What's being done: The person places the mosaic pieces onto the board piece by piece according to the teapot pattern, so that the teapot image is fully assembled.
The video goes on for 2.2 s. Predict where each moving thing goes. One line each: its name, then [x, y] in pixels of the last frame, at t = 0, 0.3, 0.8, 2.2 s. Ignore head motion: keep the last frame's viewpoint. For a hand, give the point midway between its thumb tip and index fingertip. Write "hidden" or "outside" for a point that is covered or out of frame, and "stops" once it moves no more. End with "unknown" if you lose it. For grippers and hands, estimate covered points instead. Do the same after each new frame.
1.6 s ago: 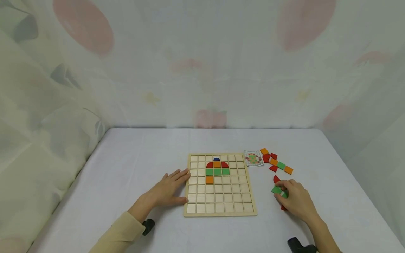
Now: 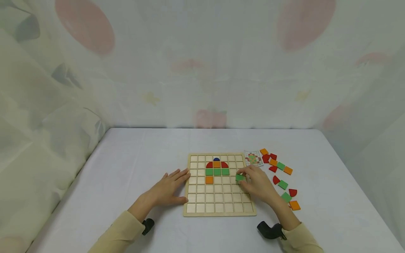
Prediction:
green square tile: [240, 179] [230, 178] [221, 180] [217, 179]
right hand: [235, 179] [224, 180] [215, 180] [215, 178]

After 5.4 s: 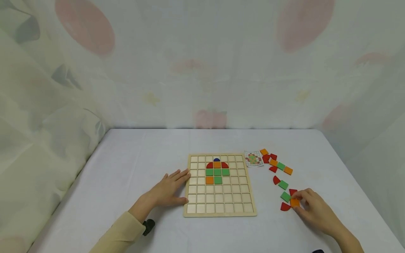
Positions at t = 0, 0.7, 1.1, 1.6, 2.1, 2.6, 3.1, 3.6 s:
orange square tile: [295, 202] [271, 189] [252, 185] [239, 181] [229, 180] stops
right hand: [289, 205] [266, 192] [247, 188] [232, 184] [223, 182] stops

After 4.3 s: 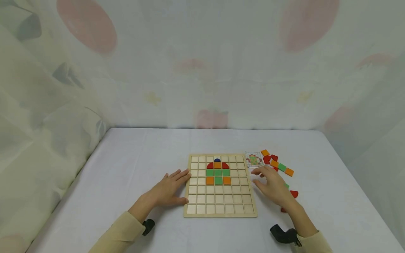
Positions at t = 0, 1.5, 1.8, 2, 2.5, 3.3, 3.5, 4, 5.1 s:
green square tile: [287, 186] [285, 184] [286, 184] [286, 184] [282, 180] [254, 179] [246, 180] [226, 182] [211, 189]

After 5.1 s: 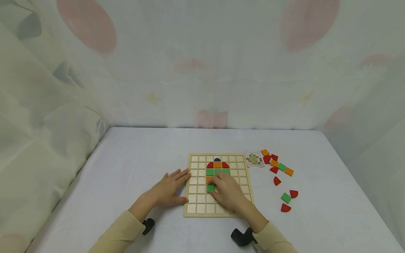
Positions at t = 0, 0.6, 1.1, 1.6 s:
right hand: [205, 190] [204, 190] [208, 186] [230, 182]

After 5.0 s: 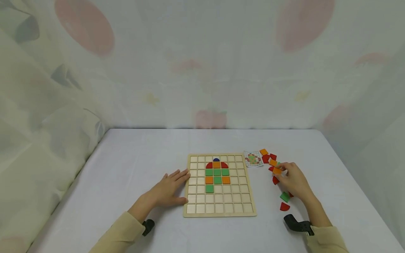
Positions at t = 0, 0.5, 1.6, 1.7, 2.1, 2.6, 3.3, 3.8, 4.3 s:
orange square tile: [277, 171] [258, 174] [221, 188] stops
right hand: [273, 173] [253, 176] [215, 190] [215, 190] [213, 190] [213, 190] [222, 186] [250, 184] [276, 187]

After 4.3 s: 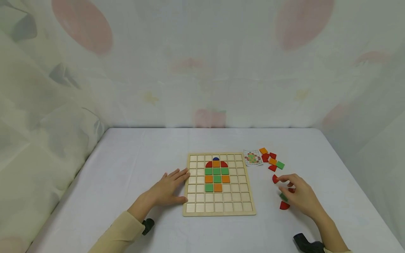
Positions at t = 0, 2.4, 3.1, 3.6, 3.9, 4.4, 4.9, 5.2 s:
green square tile: [283, 197] [265, 186] [240, 186] [230, 187] [227, 187] stops
right hand: [275, 186] [261, 188] [235, 188] [225, 189] stops

